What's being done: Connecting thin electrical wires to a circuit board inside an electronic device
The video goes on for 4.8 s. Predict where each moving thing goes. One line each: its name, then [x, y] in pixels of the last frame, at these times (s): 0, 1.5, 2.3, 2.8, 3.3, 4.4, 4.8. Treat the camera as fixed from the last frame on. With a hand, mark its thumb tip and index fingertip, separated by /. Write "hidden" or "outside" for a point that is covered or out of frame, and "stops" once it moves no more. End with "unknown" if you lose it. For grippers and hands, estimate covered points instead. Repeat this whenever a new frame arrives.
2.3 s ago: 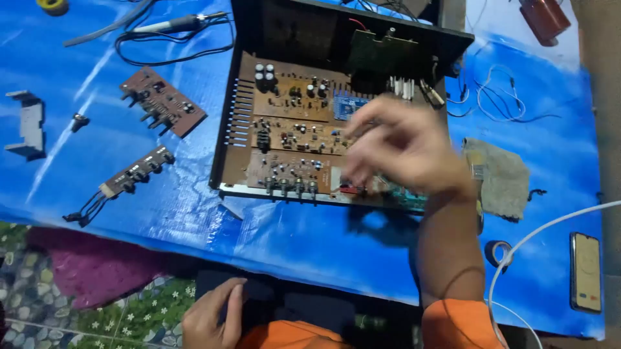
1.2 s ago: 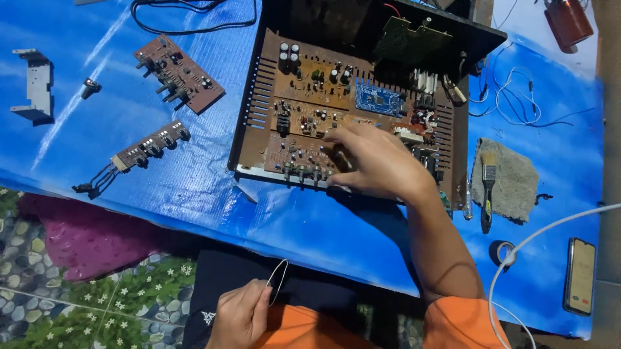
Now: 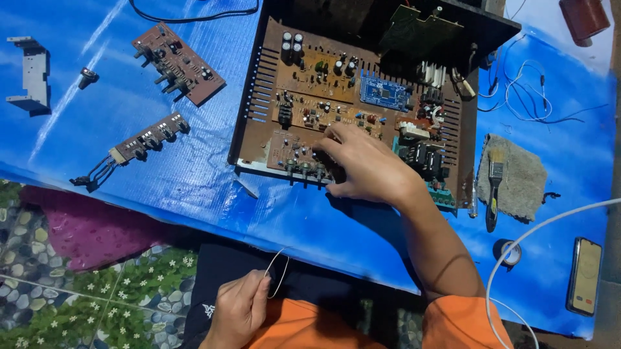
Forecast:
short thin white wire: [276, 289] [231, 248] [303, 256] [296, 251] [272, 240] [323, 151] [320, 137]
left hand: [266, 279]/[269, 285] [199, 224]/[220, 236] [291, 225]/[298, 246] [281, 223]/[290, 241] [249, 216]/[267, 232] [289, 210]/[248, 164] [286, 166]/[285, 147]
right hand: [334, 190]/[317, 141] [333, 182]/[329, 181] [301, 203]/[293, 198] [345, 153]/[341, 148] [309, 253]/[303, 242] [335, 156]/[330, 151] [335, 144]/[332, 135]

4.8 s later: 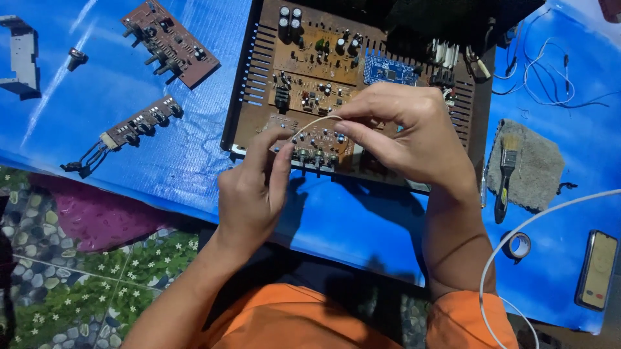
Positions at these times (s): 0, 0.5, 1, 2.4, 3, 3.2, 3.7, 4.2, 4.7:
short thin white wire: [325, 118] [326, 122] [345, 130] [345, 131] [344, 133] stops
left hand: [287, 149]/[286, 129] [294, 143]/[293, 130] [317, 134]/[320, 120] [308, 132]/[331, 123] [308, 139]/[329, 125] [308, 138]/[326, 126] [308, 138]/[325, 128] [308, 141]/[326, 130] [306, 144]/[324, 129]
right hand: [342, 126]/[339, 117] [348, 129]/[342, 117] [372, 135]/[367, 126] [358, 141]/[362, 136] [352, 147]/[356, 133] [351, 148]/[356, 135] stops

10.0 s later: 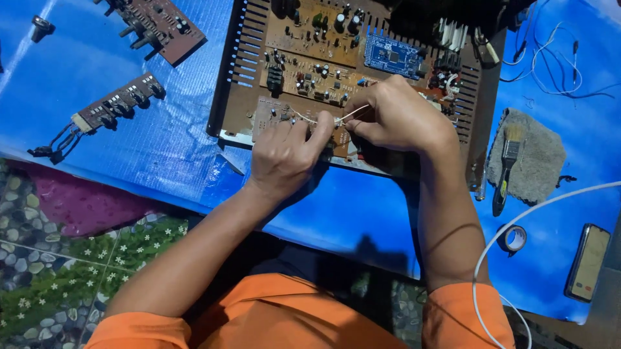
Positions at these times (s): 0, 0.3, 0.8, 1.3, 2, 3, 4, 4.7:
short thin white wire: [341, 119] [340, 119] [338, 120] [340, 118] [340, 120] [310, 114] [332, 126] [345, 116]
left hand: [306, 123]/[322, 113] [307, 122]/[322, 113] [305, 125]/[321, 114] [304, 122]/[321, 113] [313, 128]/[325, 106] [319, 122]/[315, 135] [309, 122]/[321, 105] [296, 114]/[311, 88]
right hand: [353, 123]/[352, 121] [353, 123]/[350, 123] [351, 122]/[351, 125] [350, 122]/[352, 121] [354, 146]/[361, 79] [321, 115]/[315, 116] [345, 127]/[346, 115] [362, 116]/[357, 113]

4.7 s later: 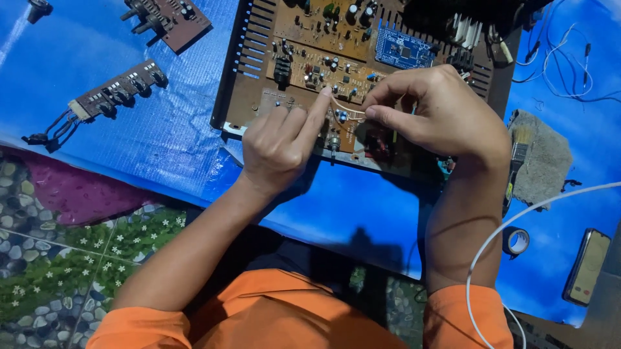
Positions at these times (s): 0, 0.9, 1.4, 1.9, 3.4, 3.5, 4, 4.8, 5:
short thin white wire: [357, 111] [353, 101] [358, 96] [375, 91] [372, 95] [373, 95] [410, 131] stops
left hand: [307, 108]/[324, 81] [314, 113]/[330, 83] [324, 102]/[342, 72] [311, 93]/[316, 67] [332, 100]/[344, 65] [328, 96]/[343, 61] [342, 103]/[342, 84] [319, 112]/[320, 95] [310, 114]/[315, 96]
right hand: [375, 112]/[369, 109] [366, 105]/[364, 84] [368, 99]/[368, 88] [387, 91]/[384, 81] [384, 96]/[384, 82] [387, 98]/[385, 87] [420, 94]/[418, 85] [409, 91]/[408, 83] [409, 93]/[403, 84]

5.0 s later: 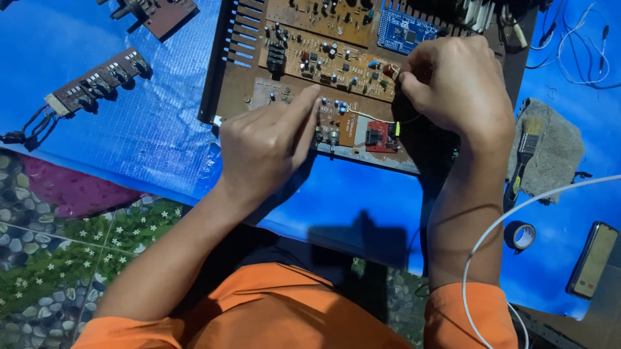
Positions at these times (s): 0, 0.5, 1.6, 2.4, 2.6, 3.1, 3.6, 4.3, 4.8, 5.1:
short thin white wire: [413, 119] [410, 120] [406, 122] [402, 124] [390, 109] [385, 111] [392, 109] [392, 109] [388, 106] [349, 95]
left hand: [308, 102]/[313, 82] [273, 106]/[280, 91] [257, 114]/[261, 102] [256, 117]/[261, 101] [255, 116]/[260, 101] [255, 116]/[260, 99] [256, 119]/[260, 108] [284, 127]/[283, 108] [360, 126]/[359, 104] [388, 141]/[374, 142]
right hand: [417, 77]/[412, 67] [407, 81]/[402, 64] [406, 83]/[403, 75] [405, 95]/[395, 79] [396, 96]/[395, 84] [370, 94]/[372, 77] [408, 90]/[383, 68] [386, 72]/[370, 57] [377, 79]/[364, 63] [361, 104]/[353, 87]

